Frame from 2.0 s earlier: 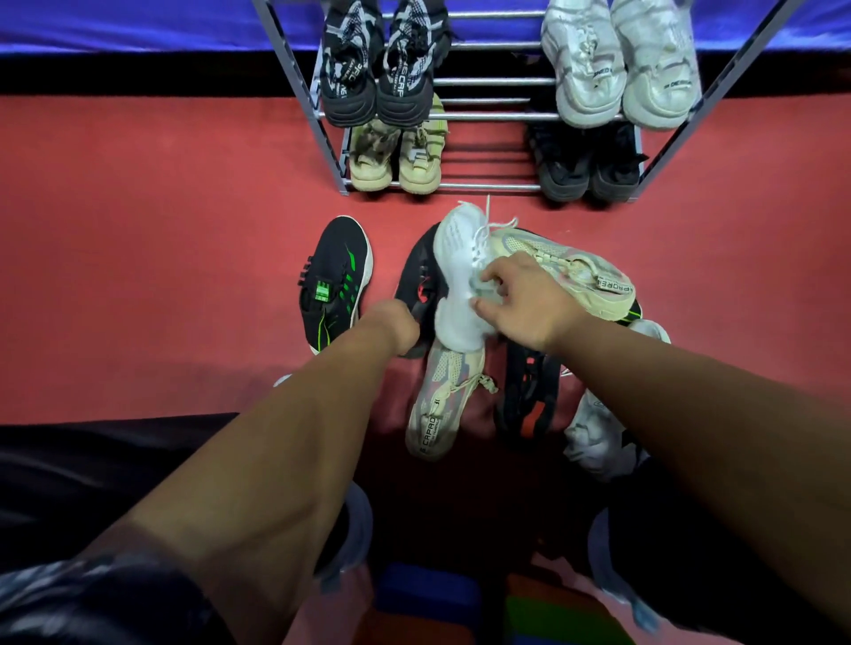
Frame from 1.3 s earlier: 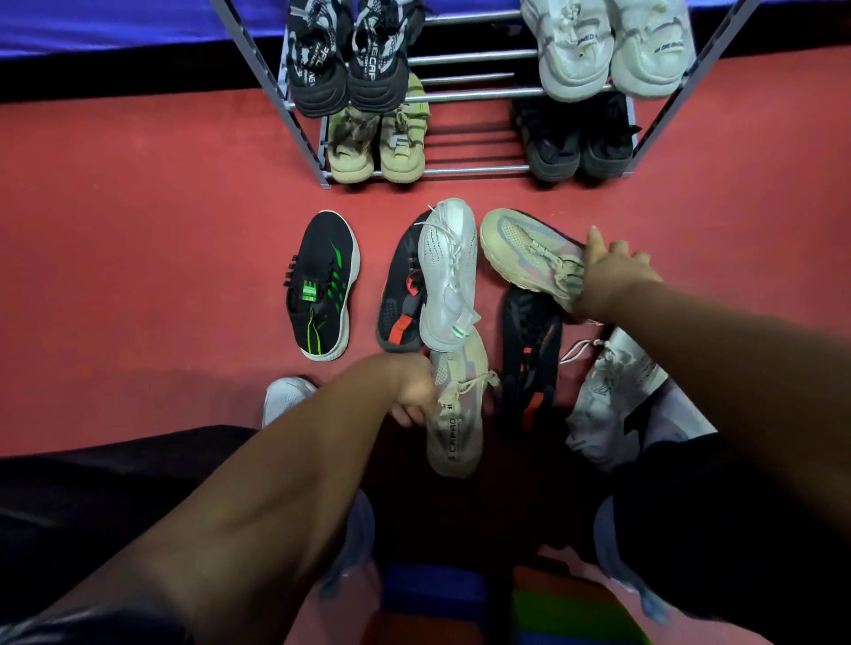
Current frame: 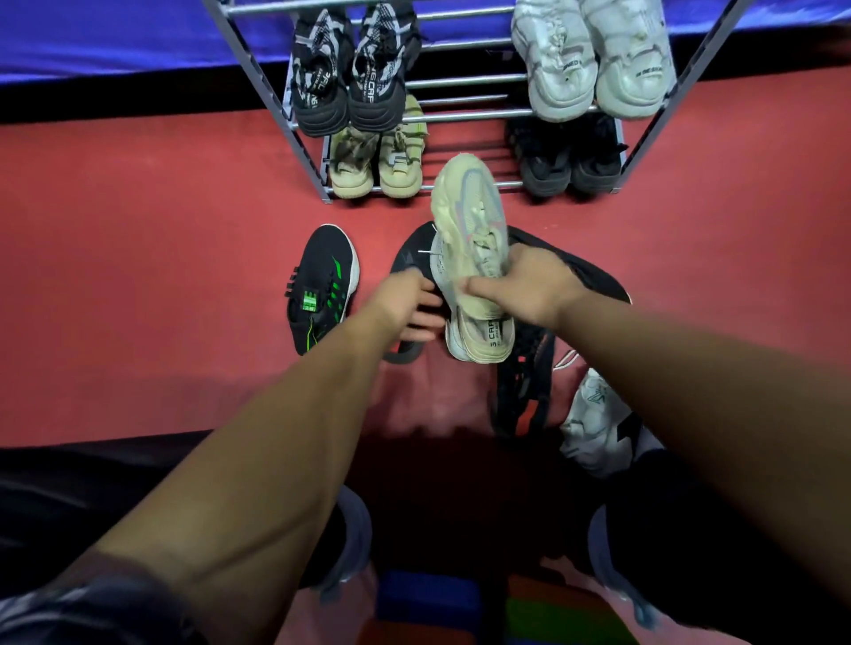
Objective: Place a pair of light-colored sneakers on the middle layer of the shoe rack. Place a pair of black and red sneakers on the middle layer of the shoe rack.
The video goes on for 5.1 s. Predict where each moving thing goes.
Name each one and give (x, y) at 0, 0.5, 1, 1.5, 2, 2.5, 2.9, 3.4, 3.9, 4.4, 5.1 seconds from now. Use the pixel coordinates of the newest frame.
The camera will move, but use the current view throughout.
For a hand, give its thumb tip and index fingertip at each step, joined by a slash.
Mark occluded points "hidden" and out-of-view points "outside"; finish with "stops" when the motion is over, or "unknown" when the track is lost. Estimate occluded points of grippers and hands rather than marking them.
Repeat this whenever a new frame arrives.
cream sneaker with pastel accents: (471, 234) (390, 288) (391, 284) (312, 109) outside outside outside outside outside stops
cream sneaker with pastel accents: (484, 330) (472, 280) (471, 272) (451, 44) outside outside outside outside outside stops
black and red sneaker: (412, 266) (412, 266) (412, 266) (412, 266) (412, 266) (412, 266) (412, 266) (412, 266) (412, 266) (412, 266) (422, 286)
black and red sneaker: (524, 372) (524, 372) (524, 372) (524, 372) (524, 372) (524, 372) (524, 372) (524, 372) (524, 372) (524, 372) (526, 348)
left hand: (427, 281)/(441, 289) (438, 324)/(361, 302) (417, 313)/(387, 315) (344, 138)/(296, 138) outside/(245, 1) outside outside outside (286, 8)/(259, 20) (451, 307)/(438, 311) (433, 361)/(378, 322)
right hand: (459, 284)/(488, 282) (460, 345)/(494, 296) (456, 309)/(495, 275) (435, 47)/(543, 52) outside outside outside outside outside (513, 274)/(523, 282) (481, 399)/(551, 344)

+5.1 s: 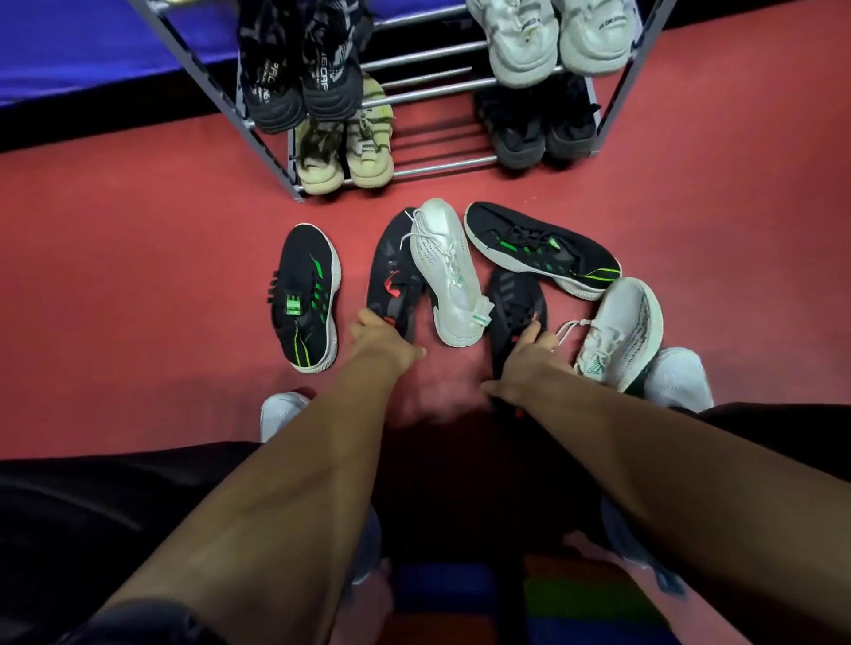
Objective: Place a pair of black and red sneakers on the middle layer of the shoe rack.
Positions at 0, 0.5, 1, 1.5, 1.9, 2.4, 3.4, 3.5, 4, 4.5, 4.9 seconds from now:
black and red sneaker: (395, 275) (394, 272) (365, 266) outside outside outside outside outside outside outside outside
black and red sneaker: (515, 326) (528, 318) (549, 274) outside outside outside outside outside outside outside outside
left hand: (424, 350)/(364, 317) (418, 331)/(370, 307) (372, 312)/(347, 302) (246, 18)/(220, 48) outside outside outside outside outside (415, 121)/(393, 139) (417, 329)/(404, 326)
right hand: (477, 383)/(542, 320) (512, 353)/(573, 311) (540, 287)/(561, 284) outside outside outside outside outside outside (528, 74)/(562, 73) (521, 309)/(533, 304)

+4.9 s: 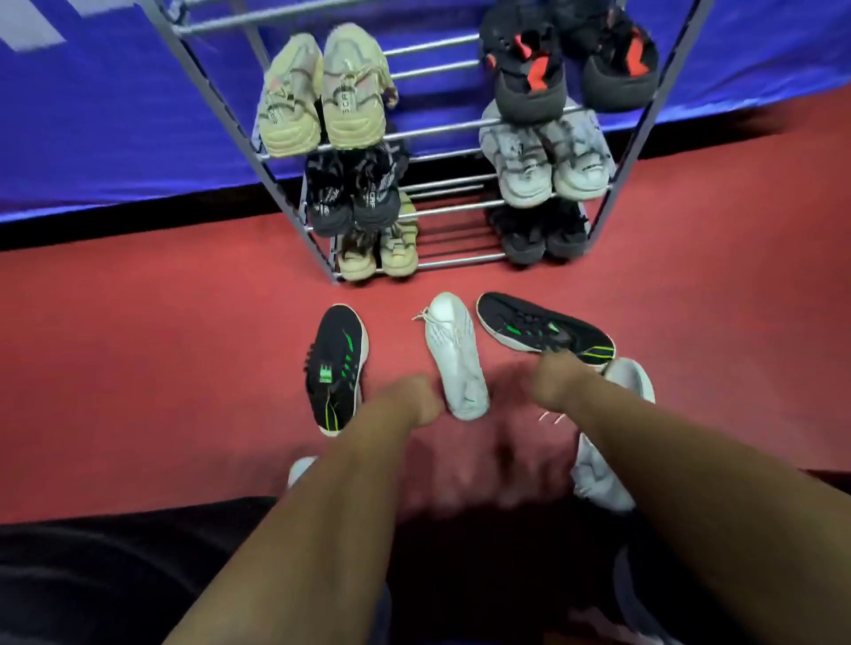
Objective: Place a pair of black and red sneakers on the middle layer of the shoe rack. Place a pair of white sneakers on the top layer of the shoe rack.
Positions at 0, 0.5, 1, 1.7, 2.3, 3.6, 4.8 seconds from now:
white sneaker with green tag: (456, 355) (456, 351) (456, 351) (449, 355) (442, 355) (417, 321) outside
white sneaker with green tag: (613, 436) (625, 435) (628, 434) (519, 351) (523, 349) (490, 285) outside
left hand: (440, 398)/(427, 396) (492, 418)/(449, 403) (479, 411)/(448, 400) (454, 399)/(435, 387) (464, 425)/(414, 366) (427, 373)/(397, 349) outside
right hand: (530, 383)/(541, 379) (567, 434)/(628, 400) (603, 423)/(611, 406) (521, 374)/(512, 342) (503, 415)/(543, 356) (485, 327)/(512, 287) outside

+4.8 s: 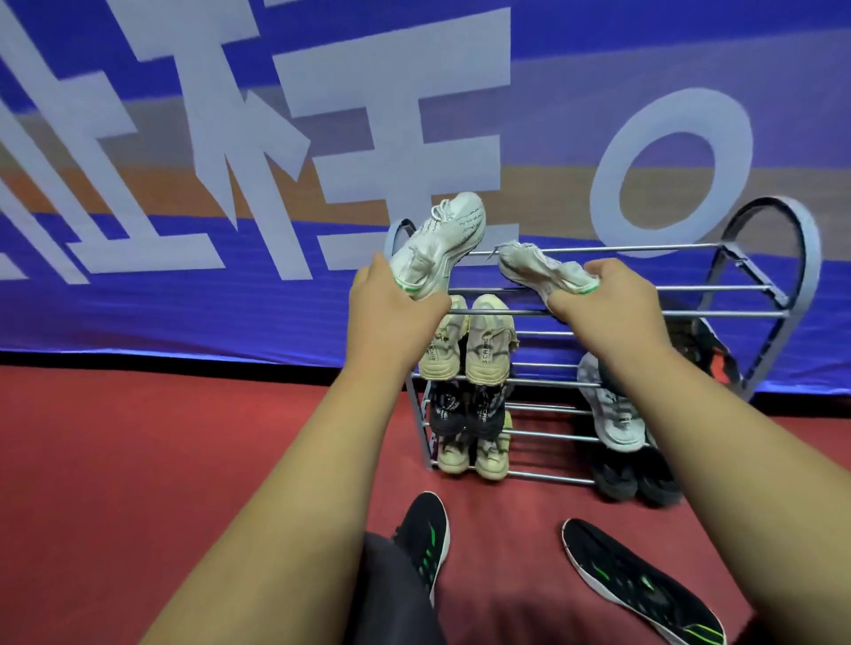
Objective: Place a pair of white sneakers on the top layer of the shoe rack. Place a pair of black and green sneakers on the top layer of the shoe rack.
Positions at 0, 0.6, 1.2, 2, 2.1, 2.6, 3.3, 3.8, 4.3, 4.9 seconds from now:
white sneaker with green tag: (437, 246) (441, 268) (436, 270) (428, 274) stops
white sneaker with green tag: (548, 273) (516, 262) (494, 268) (480, 273) stops
black and green sneaker: (423, 543) (423, 543) (423, 543) (423, 543) (423, 543) (423, 543) (421, 553) (495, 579) (536, 636) (530, 586)
black and green sneaker: (641, 585) (641, 585) (641, 585) (641, 585) (641, 585) (641, 585) (618, 569) (621, 587) (533, 548) (470, 568)
left hand: (442, 291)/(412, 287) (463, 290)/(404, 268) (451, 299)/(406, 279) (426, 320)/(395, 298) (428, 328)/(398, 311) (459, 427)/(433, 424) (441, 616)/(385, 590) outside/(464, 606) (468, 571)/(472, 587) (492, 630)/(441, 599)
right hand: (557, 297)/(579, 282) (503, 285)/(525, 293) (475, 300)/(506, 267) (490, 310)/(501, 277) (496, 314)/(504, 283) (542, 440)/(554, 432) (633, 622)/(657, 559) (626, 628)/(667, 597) (517, 555)/(535, 577) outside/(558, 590)

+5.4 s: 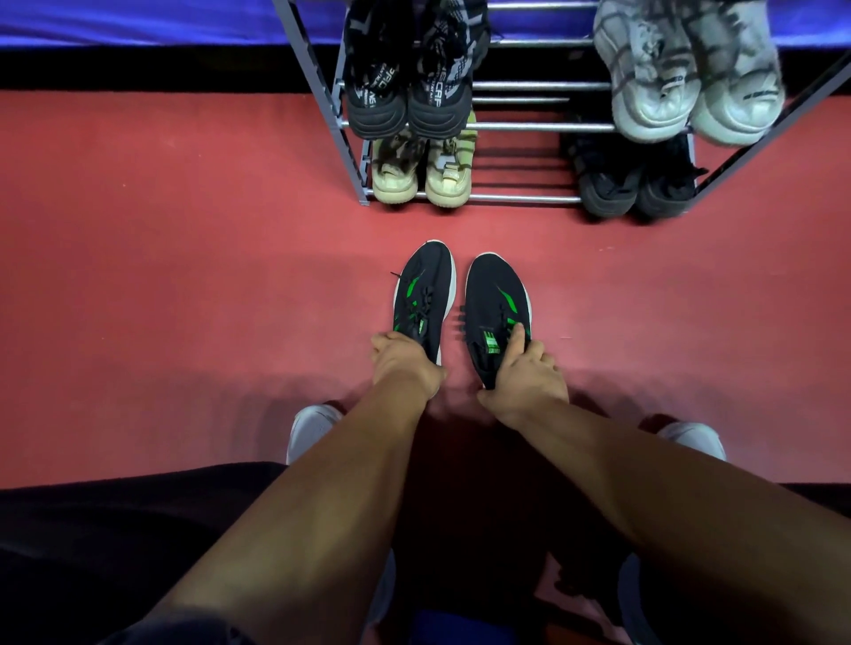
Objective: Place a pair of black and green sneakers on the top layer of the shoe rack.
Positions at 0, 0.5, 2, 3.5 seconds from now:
black and green sneaker: (496, 323) (543, 294) hidden hidden
black and green sneaker: (423, 307) (455, 303) hidden outside
left hand: (447, 365)/(385, 337) (457, 284)/(421, 291) unknown
right hand: (475, 388)/(525, 321) (535, 310)/(577, 259) unknown

